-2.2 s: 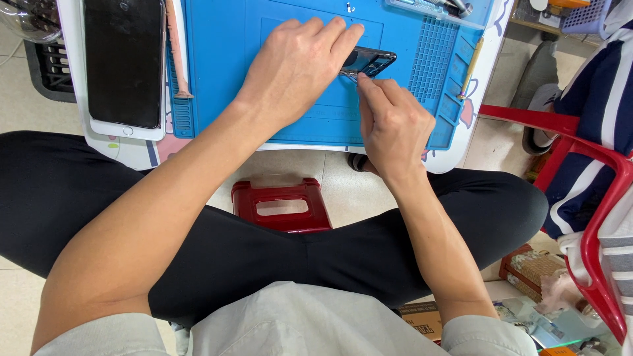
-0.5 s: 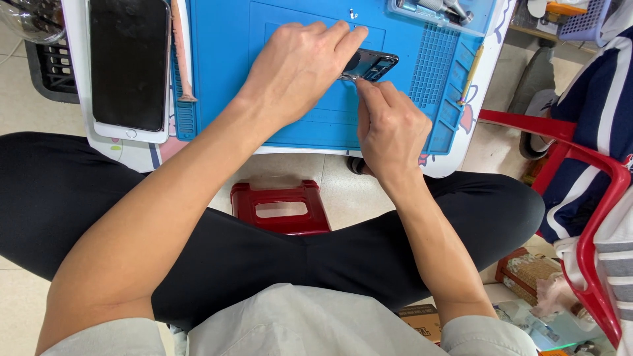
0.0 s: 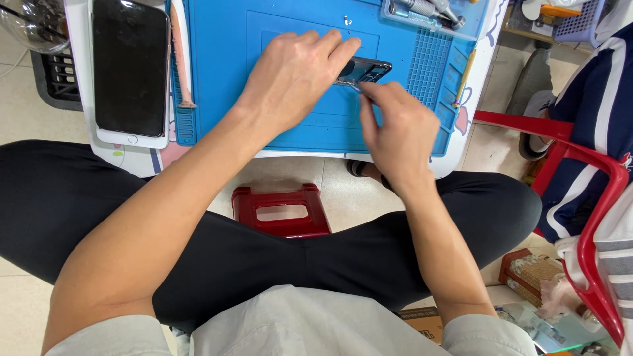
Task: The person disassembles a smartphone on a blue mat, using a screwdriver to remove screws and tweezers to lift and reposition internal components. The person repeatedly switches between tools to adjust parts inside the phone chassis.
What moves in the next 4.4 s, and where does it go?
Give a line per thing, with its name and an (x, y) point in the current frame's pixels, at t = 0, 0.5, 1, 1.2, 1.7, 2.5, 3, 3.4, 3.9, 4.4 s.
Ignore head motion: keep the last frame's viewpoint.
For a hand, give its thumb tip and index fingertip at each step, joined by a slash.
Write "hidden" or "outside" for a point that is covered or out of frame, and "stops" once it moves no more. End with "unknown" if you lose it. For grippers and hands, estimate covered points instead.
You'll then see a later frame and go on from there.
opened black smartphone chassis: (345, 68) (347, 83) (344, 87) (344, 87) (346, 85) (345, 81) (344, 78) (344, 78) (343, 78) (347, 81)
silver metal tweezers: (366, 92) (416, 101) (417, 103) (418, 104) (440, 104) (425, 116) (425, 116) (425, 116) (425, 116) hidden
gold precision screwdriver: (464, 79) (464, 79) (464, 79) (464, 79) (464, 79) (470, 68) (508, 89) (468, 78) (454, 78) (463, 73)
left hand: (312, 61)/(345, 43) (312, 66)/(335, 71) (311, 68)/(337, 73) (309, 68)/(335, 74) (304, 67)/(329, 75) (302, 66)/(329, 73) (311, 65)/(340, 61) (313, 61)/(338, 65) (308, 63)/(332, 67) (363, 73)/(363, 66)
right hand: (366, 95)/(361, 86) (383, 88)/(382, 79) (380, 92)/(380, 85) (378, 99)/(382, 85) (438, 106)/(440, 97) (463, 71)/(466, 79) (521, 93)/(511, 66) (467, 70)/(452, 73) (450, 71)/(437, 71) (471, 68)/(444, 66)

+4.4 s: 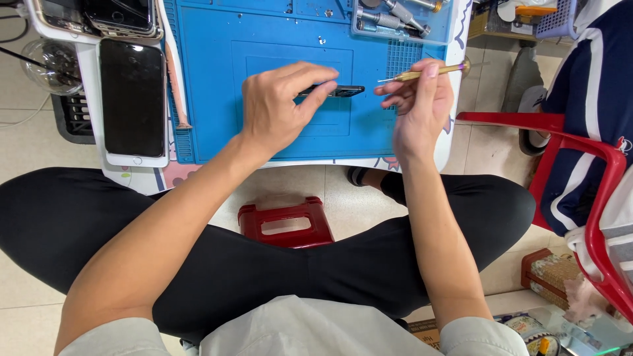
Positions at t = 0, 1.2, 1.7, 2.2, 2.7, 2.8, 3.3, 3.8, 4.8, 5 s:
opened black smartphone chassis: (323, 91) (324, 89) (322, 90) (324, 91) (325, 92) (324, 91) (324, 92) (324, 91) (315, 80) (312, 79)
gold precision screwdriver: (425, 73) (383, 68) (381, 70) (379, 68) (378, 66) (378, 66) (376, 66) (376, 67) (340, 75) (337, 76)
left hand: (336, 82)/(337, 76) (326, 81)/(333, 84) (324, 82)/(331, 85) (333, 83)/(331, 82) (333, 82)/(333, 83) (333, 81)/(333, 82) (333, 81)/(332, 81) (332, 83)/(330, 59) (319, 53)/(321, 58) (319, 55)/(319, 60)
right hand: (434, 68)/(412, 70) (382, 65)/(366, 70) (379, 67)/(365, 72) (372, 65)/(391, 47) (374, 62)/(410, 45) (374, 62)/(410, 45) (373, 62)/(406, 46) (377, 61)/(408, 46) (329, 79)/(353, 61) (329, 79)/(351, 61)

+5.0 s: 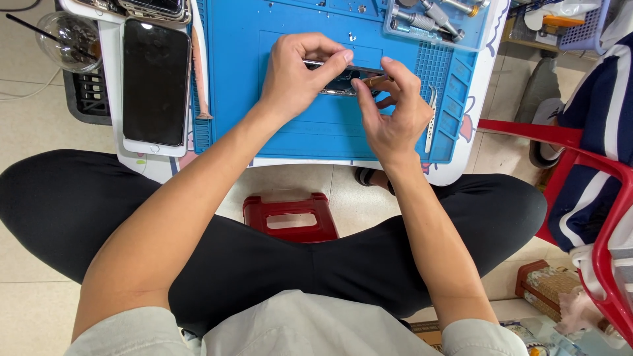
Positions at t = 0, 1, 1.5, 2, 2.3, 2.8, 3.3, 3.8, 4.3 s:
gold precision screwdriver: (375, 80) (373, 79) (378, 78) (376, 71) (376, 71) (374, 69) (371, 57) (363, 56) (369, 59)
left hand: (351, 55)/(351, 59) (351, 53)/(350, 60) (352, 54)/(351, 62) (352, 58)/(350, 63) (351, 57)/(349, 64) (351, 55)/(350, 61) (344, 48)/(344, 58) (341, 44)/(339, 58) (344, 47)/(338, 62)
right hand: (358, 80)/(385, 64) (355, 78)/(381, 62) (364, 70)/(370, 60) (363, 66)/(373, 49) (361, 65)/(373, 49) (361, 64)/(366, 52) (364, 59)/(363, 34) (353, 62)/(357, 37) (359, 63)/(368, 39)

